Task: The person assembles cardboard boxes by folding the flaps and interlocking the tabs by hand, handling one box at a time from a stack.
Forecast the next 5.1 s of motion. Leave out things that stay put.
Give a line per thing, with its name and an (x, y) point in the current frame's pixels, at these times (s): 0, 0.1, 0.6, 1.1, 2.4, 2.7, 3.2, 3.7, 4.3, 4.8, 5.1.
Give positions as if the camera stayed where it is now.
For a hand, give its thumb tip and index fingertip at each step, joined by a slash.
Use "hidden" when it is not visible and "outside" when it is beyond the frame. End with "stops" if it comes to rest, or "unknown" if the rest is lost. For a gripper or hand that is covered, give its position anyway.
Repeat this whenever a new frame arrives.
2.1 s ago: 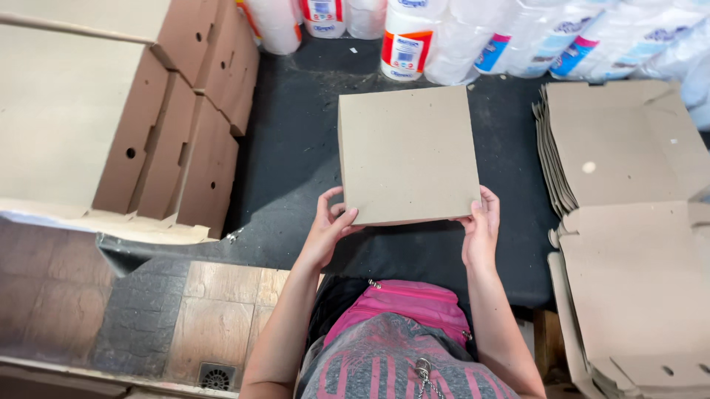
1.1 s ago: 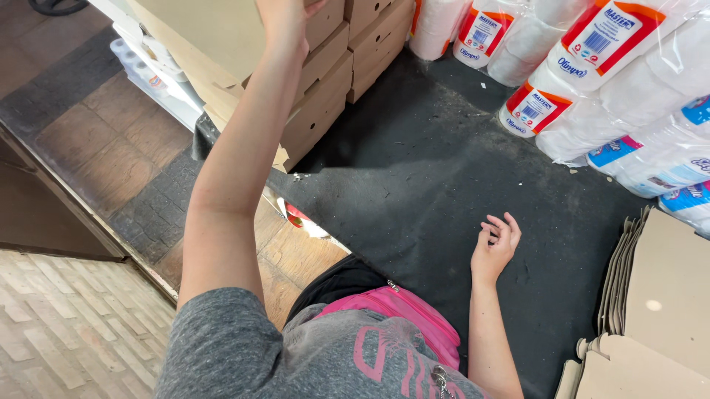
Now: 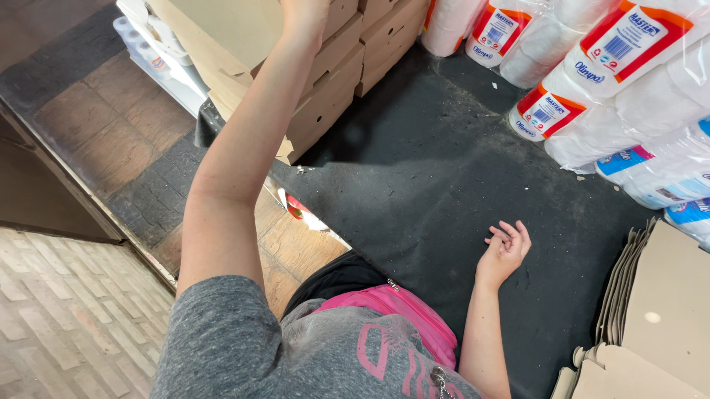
brown cardboard box blank with fold-up lid: (666, 344) (666, 344) (666, 344) (666, 344) (666, 344) (682, 392) outside outside (638, 316) (542, 195) (534, 172)
left hand: (271, 85)/(234, 57) (270, 89)/(232, 60) (343, 16)/outside (419, 19)/outside outside outside outside (652, 300)/(656, 286) (634, 270)/(655, 237) (504, 161)/(514, 137) (463, 256)/(461, 245)
right hand: (498, 239)/(501, 228) (498, 239)/(501, 227) (501, 239)/(503, 228) (503, 236)/(504, 224) outside outside outside outside outside (458, 301)/(455, 295) (435, 260)/(431, 255)

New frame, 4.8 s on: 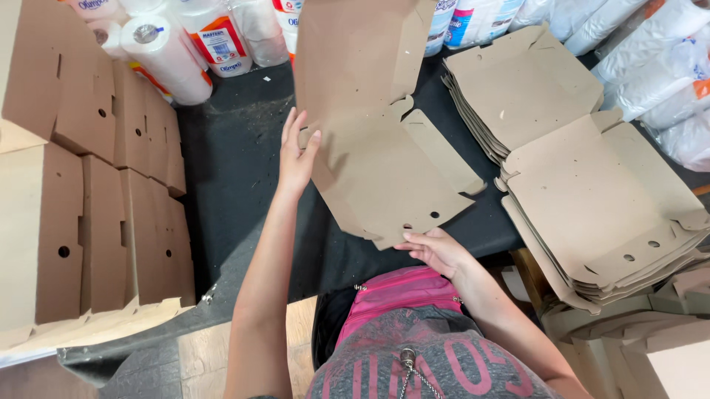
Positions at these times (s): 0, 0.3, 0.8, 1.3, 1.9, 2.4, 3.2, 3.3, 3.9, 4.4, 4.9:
brown cardboard box blank with fold-up lid: (372, 120) (352, 111) (351, 118) stops
left hand: (319, 136)/(307, 113) (370, 222)/(361, 218) (375, 233)/(366, 226) (374, 221)/(364, 219) (372, 222)/(365, 219) (372, 224)/(366, 220) (338, 234)/(333, 222) (325, 234)/(312, 219) (322, 224)/(316, 225) (332, 219)/(327, 221) (345, 228)/(344, 226)
right hand: (408, 240)/(402, 238) (364, 235)/(360, 234) (439, 203)/(431, 194) (446, 195)/(446, 195) (414, 197)/(413, 196) (413, 201)/(412, 200) (362, 224)/(358, 208) (355, 225)/(352, 211) (353, 216)/(353, 215) (354, 216)/(352, 212) (396, 174)/(396, 163)

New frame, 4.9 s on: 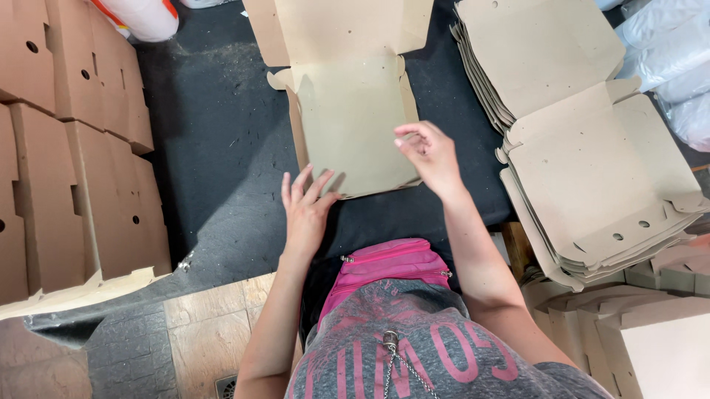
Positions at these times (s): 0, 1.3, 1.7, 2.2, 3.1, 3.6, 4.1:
brown cardboard box blank with fold-up lid: (348, 73) (389, 98) (383, 96) (377, 90) (350, 94) (290, 123) (273, 128)
left hand: (337, 200)/(337, 198) (307, 174)/(313, 161) (307, 176)/(313, 166) (308, 175)/(314, 165) (291, 172)/(300, 173) (230, 196)/(237, 201) (336, 197)/(320, 165)
right hand: (397, 144)/(398, 130) (396, 172)/(400, 159) (387, 149)/(388, 145) (377, 145)/(382, 145) (382, 150)/(384, 132) (469, 126)/(447, 116) (425, 158)/(423, 144)

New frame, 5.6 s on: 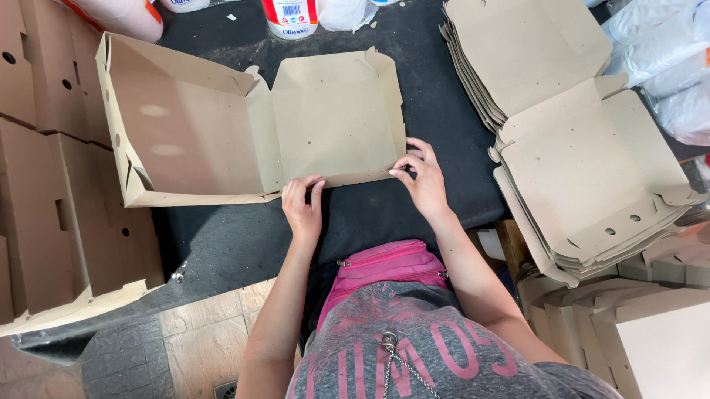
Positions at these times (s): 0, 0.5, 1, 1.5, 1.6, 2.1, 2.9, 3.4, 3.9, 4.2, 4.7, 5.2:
brown cardboard box blank with fold-up lid: (264, 133) (268, 131) (302, 138) (346, 132) (343, 117) (303, 79) (290, 103) (287, 106) (285, 97) (289, 100) (309, 96) (311, 93)
left hand: (323, 179)/(319, 178) (319, 181)/(317, 178) (303, 40)/(309, 43) (356, 19)/(361, 15) (333, 0)/outside (123, 9)/outside (153, 241)/(178, 171) (265, 200)/(266, 194) (295, 169)/(292, 158) (306, 165)/(303, 155) (317, 148)/(319, 154) (324, 156)/(319, 148)
right hand: (392, 170)/(398, 170) (406, 153)/(407, 142) (432, 155)/(441, 126) (478, 166)/(505, 127) (496, 165)/(540, 130) (402, 191)/(417, 155) (380, 175)/(377, 168) (387, 153)/(386, 151) (384, 155)/(382, 153) (385, 157)/(382, 154) (385, 157)/(382, 155) (398, 149)/(393, 149)

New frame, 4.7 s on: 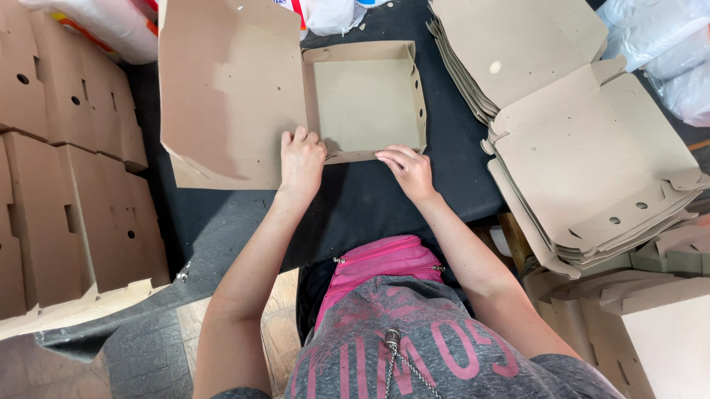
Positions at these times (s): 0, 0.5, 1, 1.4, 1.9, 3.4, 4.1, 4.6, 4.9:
brown cardboard box blank with fold-up lid: (302, 100) (304, 97) (361, 96) (355, 92) (338, 102) (342, 102) (347, 103) (337, 104) (354, 108)
left hand: (314, 150)/(315, 156) (322, 158)/(315, 150) (317, 169)/(314, 168) (310, 170)/(311, 157) (255, 197)/(256, 191) (271, 190)/(267, 198) (259, 182)/(250, 170) (207, 132)/(167, 122) (264, 77)/(214, 36)
right hand: (379, 155)/(375, 154) (390, 147)/(385, 146) (445, 116)/(442, 116) (365, 171)/(356, 164) (362, 169)/(353, 164) (364, 171)/(355, 164) (363, 175)/(356, 166) (464, 164)/(452, 156) (459, 153)/(472, 131)

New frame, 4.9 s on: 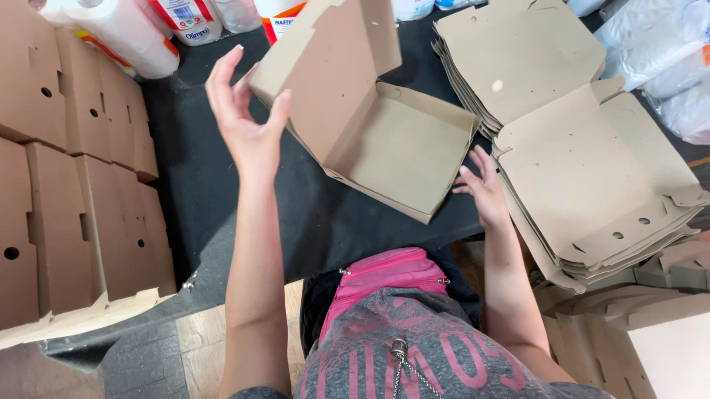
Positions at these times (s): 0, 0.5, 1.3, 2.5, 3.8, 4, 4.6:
brown cardboard box blank with fold-up lid: (366, 122) (373, 131) (357, 134) outside outside outside hidden
left hand: (283, 92)/(239, 54) (308, 166)/(305, 111) (319, 199)/(301, 169) outside outside (92, 278)/(29, 301) (365, 180)/(361, 158)
right hand: (466, 167)/(478, 146) (441, 166)/(434, 158) (405, 174)/(416, 161) (349, 187)/(341, 177) (362, 180)/(352, 175) (362, 181)/(353, 176) (536, 245)/(534, 233)

